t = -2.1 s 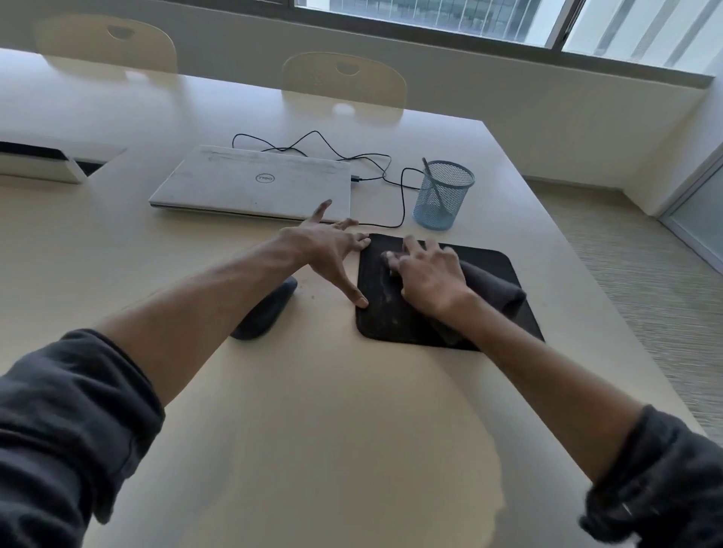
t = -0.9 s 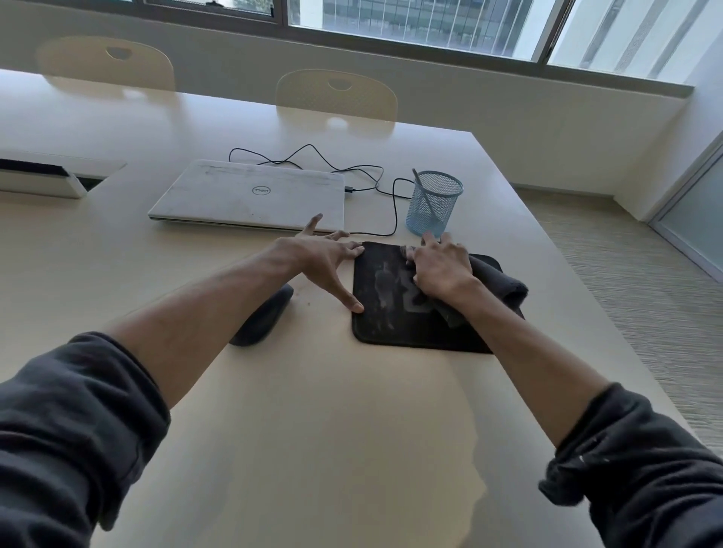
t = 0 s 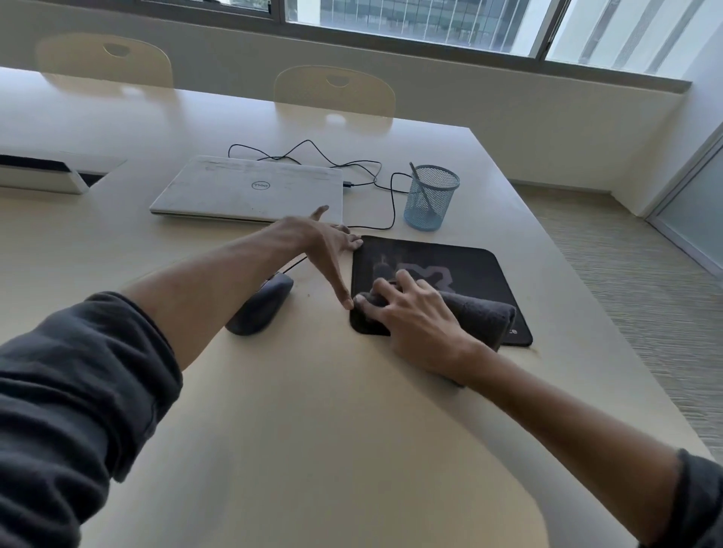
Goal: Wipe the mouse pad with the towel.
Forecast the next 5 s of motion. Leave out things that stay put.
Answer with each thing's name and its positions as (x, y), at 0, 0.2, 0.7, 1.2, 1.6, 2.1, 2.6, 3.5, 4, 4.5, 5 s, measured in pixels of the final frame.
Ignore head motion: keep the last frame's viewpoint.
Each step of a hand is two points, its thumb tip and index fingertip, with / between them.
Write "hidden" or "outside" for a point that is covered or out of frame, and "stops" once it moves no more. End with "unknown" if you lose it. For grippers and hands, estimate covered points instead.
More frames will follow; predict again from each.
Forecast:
dark gray towel: (458, 322) (467, 348) (420, 329) (424, 282) (476, 294) (413, 271) (506, 281) (429, 274) (427, 279) (448, 337) (448, 329)
left hand: (360, 306)/(361, 237) (359, 302)/(361, 237) (360, 310)/(361, 236) (363, 312)/(363, 235) (359, 311)/(361, 235) (362, 311)/(364, 233) (360, 309)/(360, 234) (361, 310)/(361, 233) (345, 314)/(359, 236) (356, 262)/(358, 238) (361, 270)/(356, 238)
right hand: (388, 321)/(361, 295) (394, 341)/(356, 328) (366, 296)/(365, 273) (406, 239)/(404, 227) (439, 266)/(441, 252) (371, 247)/(369, 235) (480, 247)/(479, 242) (377, 259)/(366, 239) (378, 263)/(363, 242) (387, 325)/(351, 304) (378, 316)/(350, 295)

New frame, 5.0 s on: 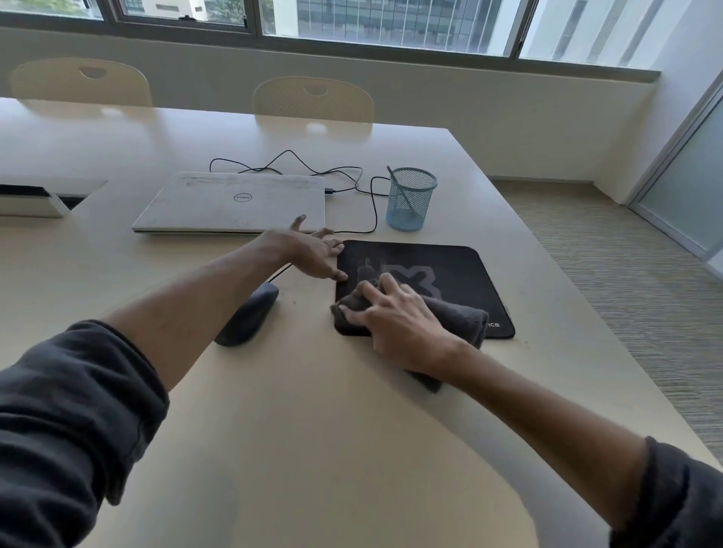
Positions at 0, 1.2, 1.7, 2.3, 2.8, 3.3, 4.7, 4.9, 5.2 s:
dark gray towel: (432, 325) (437, 309) (484, 311) (431, 267) (400, 291) (488, 296) (460, 313) (430, 293) (398, 263)
left hand: (345, 274)/(339, 243) (349, 332)/(348, 271) (349, 332)/(350, 276) (351, 333)/(353, 286) (354, 330)/(354, 284) (354, 332)/(352, 286) (353, 314)/(340, 291) (343, 270)/(335, 260) (342, 263)/(345, 256)
right hand: (363, 317)/(335, 299) (410, 277)/(409, 258) (451, 283)/(446, 266) (409, 254)/(408, 237) (372, 270)/(375, 251) (459, 273)/(465, 254) (433, 280)/(424, 256) (396, 261)/(380, 242) (364, 249)/(354, 232)

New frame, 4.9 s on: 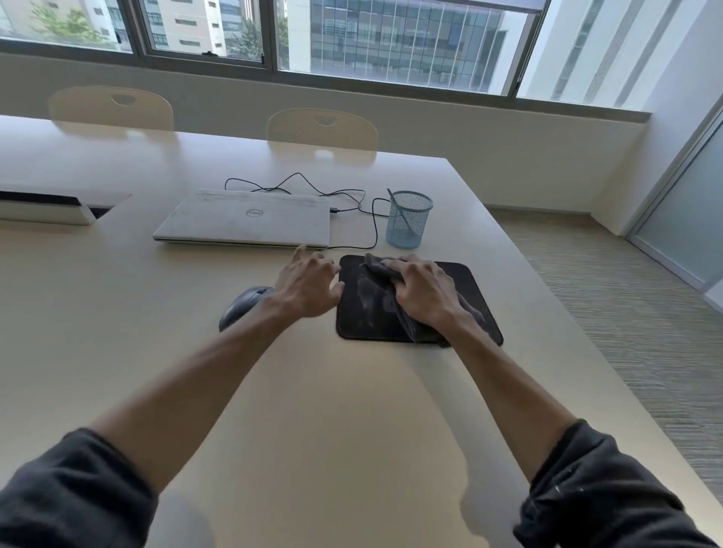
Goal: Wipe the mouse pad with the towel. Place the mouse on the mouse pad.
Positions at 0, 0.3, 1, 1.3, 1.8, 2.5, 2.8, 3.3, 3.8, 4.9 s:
dark gray towel: (424, 303) (395, 275) (403, 309) (414, 350) (474, 354) (476, 344) (493, 345) (541, 297) (530, 295) (535, 303)
left hand: (344, 279)/(337, 271) (343, 273)/(346, 269) (327, 266)/(344, 259) (338, 277)/(341, 258) (349, 291)/(345, 268) (383, 307)/(372, 283) (383, 308)/(371, 282) (380, 311)/(372, 285) (398, 321)/(392, 294) (240, 299)/(235, 297)
right hand: (393, 272)/(379, 255) (364, 262)/(356, 246) (367, 313)/(345, 296) (372, 341)/(352, 320) (443, 325)/(442, 305) (434, 321)/(435, 293) (461, 320)/(455, 293) (541, 262)/(532, 256) (515, 274)/(516, 261) (288, 310)/(293, 301)

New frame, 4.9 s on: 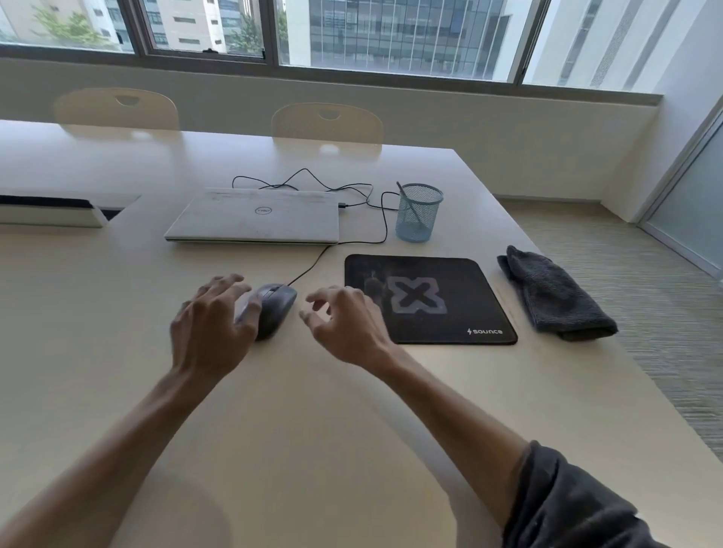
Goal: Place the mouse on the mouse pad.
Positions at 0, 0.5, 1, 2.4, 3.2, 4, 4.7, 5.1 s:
dark gray towel: (556, 295) (556, 295) (556, 295) (532, 276) (582, 352) (330, 269) (303, 289) (350, 396)
black wired mouse: (267, 310) (270, 310) (370, 282) (415, 288) stops
left hand: (253, 297)/(248, 295) (243, 301)/(250, 306) (357, 292)/(354, 296) (426, 330)/(388, 277) (426, 330)/(387, 279) (243, 289)/(244, 271) (238, 288)/(243, 271) (243, 290)/(246, 276)
right hand: (301, 306)/(306, 298) (279, 308)/(287, 295) (385, 273)/(380, 279) (513, 262)/(488, 247) (553, 344)/(508, 318) (323, 261)/(306, 248) (289, 284)/(268, 271) (324, 361)/(291, 341)

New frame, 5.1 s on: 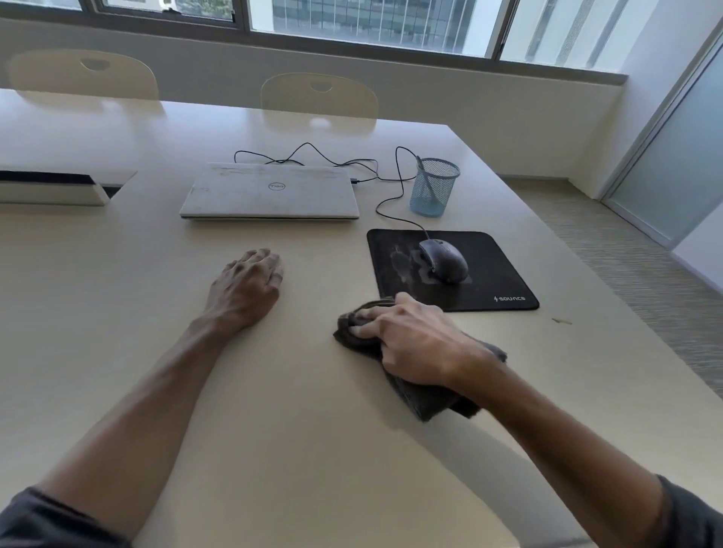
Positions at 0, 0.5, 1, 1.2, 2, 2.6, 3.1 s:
dark gray towel: (420, 359) (383, 376) (529, 374) (588, 368) (674, 370) (681, 383) (646, 313)
left hand: (279, 266)/(276, 253) (307, 276)/(305, 262) (402, 300)/(384, 277) (404, 300)/(383, 277) (434, 306)/(412, 276) (440, 303)/(422, 277) (431, 293)/(408, 266)
right hand: (380, 331)/(341, 314) (344, 352)/(336, 317) (498, 341)/(488, 314) (563, 335)/(552, 313) (672, 346)/(672, 339) (677, 356)/(680, 343) (655, 282)/(656, 267)

